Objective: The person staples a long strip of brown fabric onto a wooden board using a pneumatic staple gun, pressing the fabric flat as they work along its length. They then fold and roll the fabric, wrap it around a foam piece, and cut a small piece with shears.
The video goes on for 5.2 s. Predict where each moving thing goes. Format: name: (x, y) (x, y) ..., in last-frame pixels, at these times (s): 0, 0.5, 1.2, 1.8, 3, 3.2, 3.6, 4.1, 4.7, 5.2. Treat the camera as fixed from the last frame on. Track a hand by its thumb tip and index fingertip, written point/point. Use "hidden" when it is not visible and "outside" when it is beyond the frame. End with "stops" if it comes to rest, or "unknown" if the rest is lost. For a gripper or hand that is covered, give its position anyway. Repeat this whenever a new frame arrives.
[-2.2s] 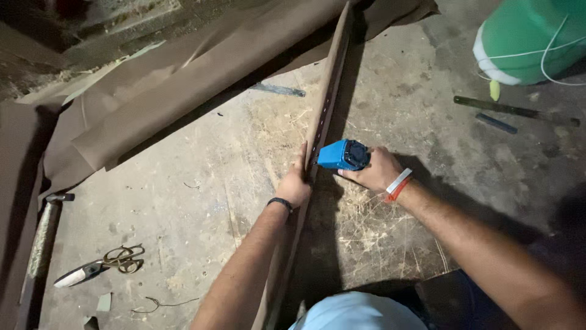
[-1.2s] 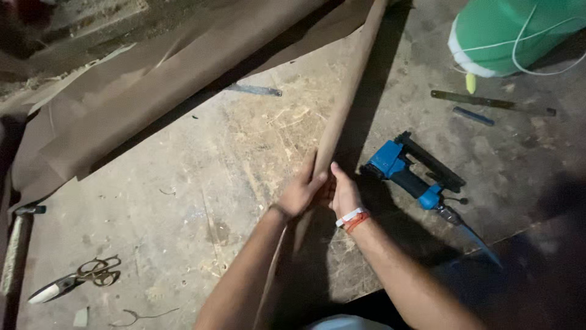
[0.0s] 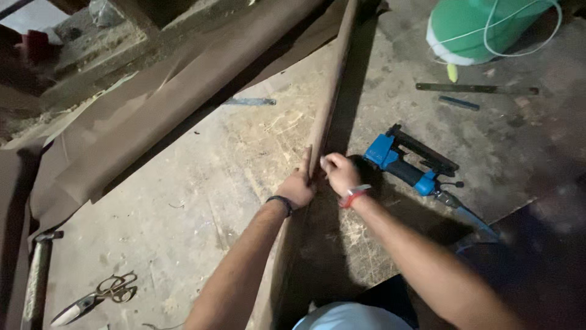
blue pneumatic staple gun: (408, 163) (384, 146) (353, 146) (377, 163) (407, 174) (407, 174) (398, 169) (376, 130) (363, 154) (407, 161)
board with stapled brown fabric: (315, 165) (315, 163) (315, 162) (319, 164) (333, 147) (334, 139) (338, 140) (340, 134) (340, 132) (349, 140)
left hand: (314, 183)/(304, 145) (311, 182)/(303, 146) (308, 186)/(306, 143) (312, 186)/(307, 147) (337, 163)/(327, 136) (333, 168)/(325, 135) (334, 164)/(329, 128) (330, 170)/(328, 130) (330, 172)/(326, 128) (353, 159)/(336, 134)
right hand: (320, 156)/(324, 158) (378, 164)/(394, 139) (348, 162)/(362, 157) (377, 180)/(384, 157) (341, 140)/(331, 144) (336, 144)/(333, 147) (381, 186)/(396, 148) (370, 145)/(376, 136) (361, 169)/(373, 163) (362, 167)/(356, 171)

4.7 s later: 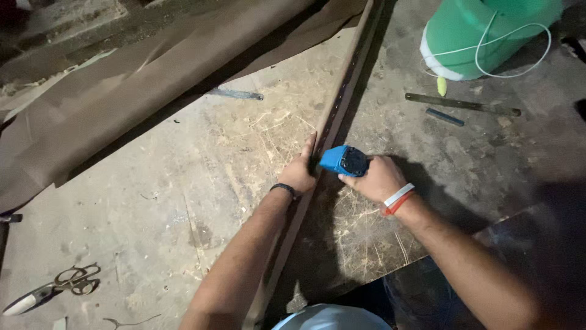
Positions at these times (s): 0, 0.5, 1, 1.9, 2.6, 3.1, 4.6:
blue pneumatic staple gun: (347, 162) (390, 173) (390, 173) (386, 169) (363, 157) (355, 190) (392, 208)
board with stapled brown fabric: (326, 138) (334, 147) (332, 154) (336, 129) (336, 136) (334, 145) (355, 168)
left hand: (312, 177)/(312, 131) (336, 166)/(322, 138) (314, 206)/(304, 183) (319, 183)/(315, 145) (321, 185)/(318, 145) (313, 207)/(310, 168) (329, 282)/(310, 245)
right hand: (343, 178)/(356, 173) (345, 175)/(339, 178) (345, 158)/(334, 160) (371, 190)/(389, 159) (360, 177)/(367, 169) (355, 211)/(367, 203) (348, 229)/(332, 226)

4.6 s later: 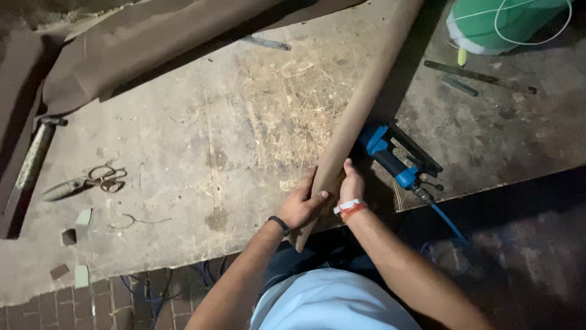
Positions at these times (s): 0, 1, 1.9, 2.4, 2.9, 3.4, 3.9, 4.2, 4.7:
blue pneumatic staple gun: (397, 157) (397, 157) (388, 144) (368, 148) (360, 170) (359, 165) (350, 188) (342, 201) (337, 212)
board with stapled brown fabric: (364, 96) (346, 94) (364, 88) (363, 88) (363, 91) (358, 101) (358, 107) (355, 116) (346, 124)
left hand: (325, 194)/(313, 167) (316, 142)/(317, 118) (329, 169)/(324, 136) (328, 170)/(325, 136) (326, 181)/(327, 138) (316, 200)/(313, 170) (317, 202)/(313, 169) (315, 221)/(306, 176) (299, 241)/(289, 202)
right hand: (349, 154)/(336, 154) (320, 143)/(315, 146) (376, 166)/(389, 131) (369, 174)/(374, 166) (359, 195)/(362, 184) (361, 191)/(370, 188) (347, 216)/(350, 203) (340, 231)/(344, 217) (332, 246)/(340, 236)

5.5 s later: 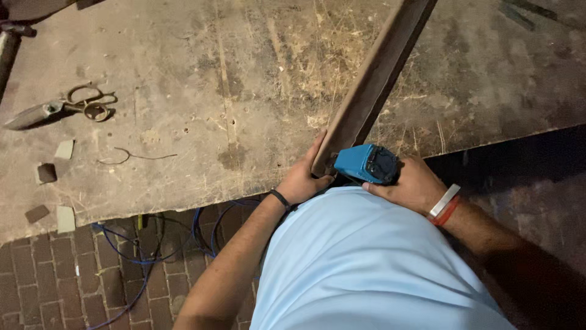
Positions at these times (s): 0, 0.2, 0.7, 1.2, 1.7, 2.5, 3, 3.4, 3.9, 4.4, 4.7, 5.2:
blue pneumatic staple gun: (368, 165) (395, 142) (458, 76) (459, 81) (463, 80) (435, 37) (405, 3) (397, 29) stops
board with stapled brown fabric: (392, 46) (395, 36) (335, 46) (324, 66) (308, 45) outside stops
left hand: (332, 180)/(322, 129) (318, 173)/(313, 127) (186, 181)/(183, 140) (263, 117)/(238, 61) (236, 82)/outside (244, 70)/(238, 42) (187, 156)/(169, 143) (105, 172)/(83, 161) outside outside outside outside
right hand: (366, 190)/(374, 180) (391, 169)/(410, 169) (447, 99)/(455, 67) (428, 108)/(455, 69) (423, 102)/(456, 67) (427, 53)/(426, 24) (375, 35)/outside (226, 100)/(222, 80) (84, 143)/(83, 120) (88, 146)/(97, 122) (109, 153)/(120, 132) (165, 110)/(186, 94)

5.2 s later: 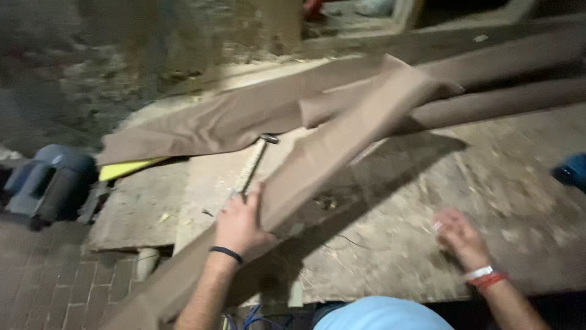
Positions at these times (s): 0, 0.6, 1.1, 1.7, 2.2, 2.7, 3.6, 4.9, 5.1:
board draped in loose brown fabric: (261, 211) (388, 279) (438, 267) (477, 270) (469, 267) (458, 259) (411, 268) (416, 272) (419, 275)
left hand: (269, 240)/(257, 182) (422, 317)/(417, 255) (457, 306)/(441, 263) (492, 284)/(460, 257) (490, 293)/(465, 253) (429, 291)/(410, 269) (187, 246)/(182, 253) (194, 240)/(188, 247) (201, 246)/(196, 253)
right hand: (441, 228)/(444, 215) outside outside outside outside (469, 281)/(453, 259) (408, 274)/(417, 238) (448, 298)/(448, 300) (454, 294)/(449, 288)

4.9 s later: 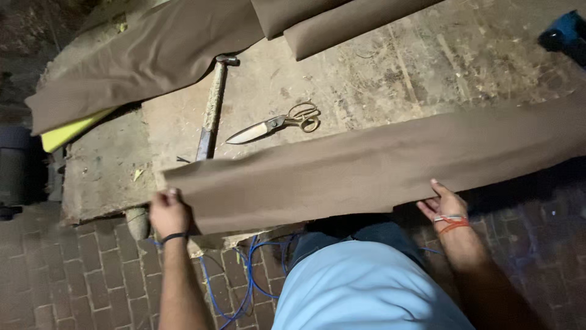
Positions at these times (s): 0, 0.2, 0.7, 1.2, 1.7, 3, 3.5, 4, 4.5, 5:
board draped in loose brown fabric: (403, 163) (405, 165) (400, 162) (384, 161) (412, 163) (404, 154) (395, 185) (442, 236) (511, 198) (513, 181)
left hand: (172, 186)/(169, 194) (183, 190)/(180, 198) (180, 191)/(177, 196) (185, 192)/(179, 198) (197, 199)/(174, 194) (441, 174)/(431, 124) (432, 205)/(431, 154) (467, 281)/(445, 227) (502, 231)/(480, 186) (498, 205)/(453, 184)
right hand: (432, 182)/(432, 184) (438, 177)/(433, 173) (431, 182)/(430, 178) (425, 180)/(427, 178) (435, 187)/(435, 186) (548, 130)/(568, 111) (539, 121)/(531, 113) (559, 119)/(540, 119) outside (559, 184)/(541, 182)

